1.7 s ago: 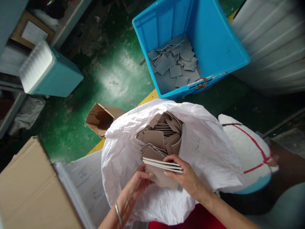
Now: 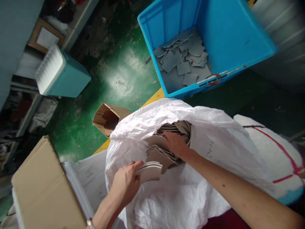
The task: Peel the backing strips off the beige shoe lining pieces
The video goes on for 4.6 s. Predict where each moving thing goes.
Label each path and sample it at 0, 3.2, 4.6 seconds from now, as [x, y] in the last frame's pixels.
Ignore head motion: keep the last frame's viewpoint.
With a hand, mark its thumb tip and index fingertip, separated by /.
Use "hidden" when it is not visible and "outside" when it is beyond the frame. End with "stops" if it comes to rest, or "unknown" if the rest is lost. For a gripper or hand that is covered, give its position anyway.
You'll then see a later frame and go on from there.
beige shoe lining piece: hidden [188, 168] [171, 163]
left hand: [135, 177]/[142, 173] [167, 150]/[166, 145] [168, 172]/[161, 164]
right hand: [162, 139]/[163, 137] [196, 167]/[198, 169] [185, 161]/[185, 164]

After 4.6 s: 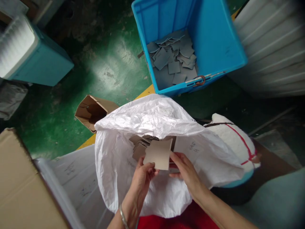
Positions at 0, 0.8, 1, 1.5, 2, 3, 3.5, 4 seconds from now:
beige shoe lining piece: [158, 155] [161, 184] [162, 188] [161, 202] [164, 187] [161, 187] hidden hidden
left hand: [155, 163]/[149, 156] [154, 171]/[156, 178] [153, 176]/[157, 182] [152, 173]/[150, 182] [155, 174]/[159, 175] [155, 169]/[153, 172] [139, 150]/[142, 150] [153, 155]/[157, 146]
right hand: [171, 152]/[171, 155] [167, 172]/[168, 179] [161, 175]/[164, 180] [168, 170]/[174, 179] [175, 172]/[180, 180] [161, 165]/[172, 174] unknown

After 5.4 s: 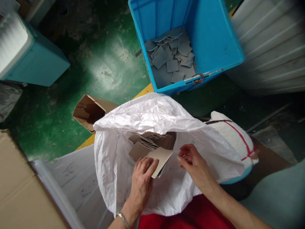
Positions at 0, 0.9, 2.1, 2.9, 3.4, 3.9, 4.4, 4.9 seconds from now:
small bunch of beige lining pieces: [160, 160] [159, 148] [162, 191] hidden hidden hidden hidden hidden
left hand: [148, 174]/[158, 161] [148, 166]/[157, 150] [150, 175]/[150, 185] unknown
right hand: [177, 155]/[180, 151] [160, 159]/[157, 162] [177, 184]/[182, 193] unknown

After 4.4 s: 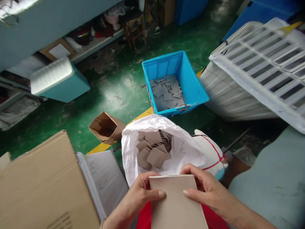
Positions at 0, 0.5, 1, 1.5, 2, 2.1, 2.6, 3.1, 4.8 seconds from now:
beige shoe lining piece: [175, 204] outside hidden hidden hidden hidden hidden hidden hidden
right hand: [183, 191]/[181, 183] outside unknown

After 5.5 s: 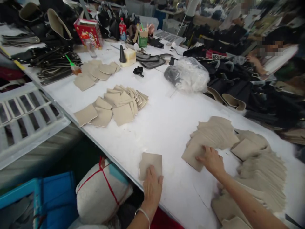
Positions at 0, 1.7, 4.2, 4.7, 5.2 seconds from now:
beige shoe lining piece: [151, 166] [141, 192] hidden [158, 160] [156, 160]
left hand: [157, 177]/[152, 166] outside unknown
right hand: [198, 153]/[202, 147] outside unknown

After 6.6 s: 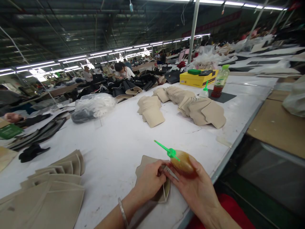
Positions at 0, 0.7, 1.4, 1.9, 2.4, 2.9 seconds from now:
glue bottle with green nozzle: [182, 162] [187, 166] [190, 165] [190, 164] [199, 165] [221, 169]
left hand: [163, 174]/[170, 168] [160, 171]/[165, 163] [164, 173]/[168, 168] [159, 166]/[165, 164] [162, 174]/[170, 166] [163, 174]/[173, 166]
right hand: [190, 156]/[182, 153] [190, 161]/[185, 157] [195, 162]/[188, 155] [195, 161]/[188, 156] [204, 162]/[199, 158] [217, 177]/[213, 159]

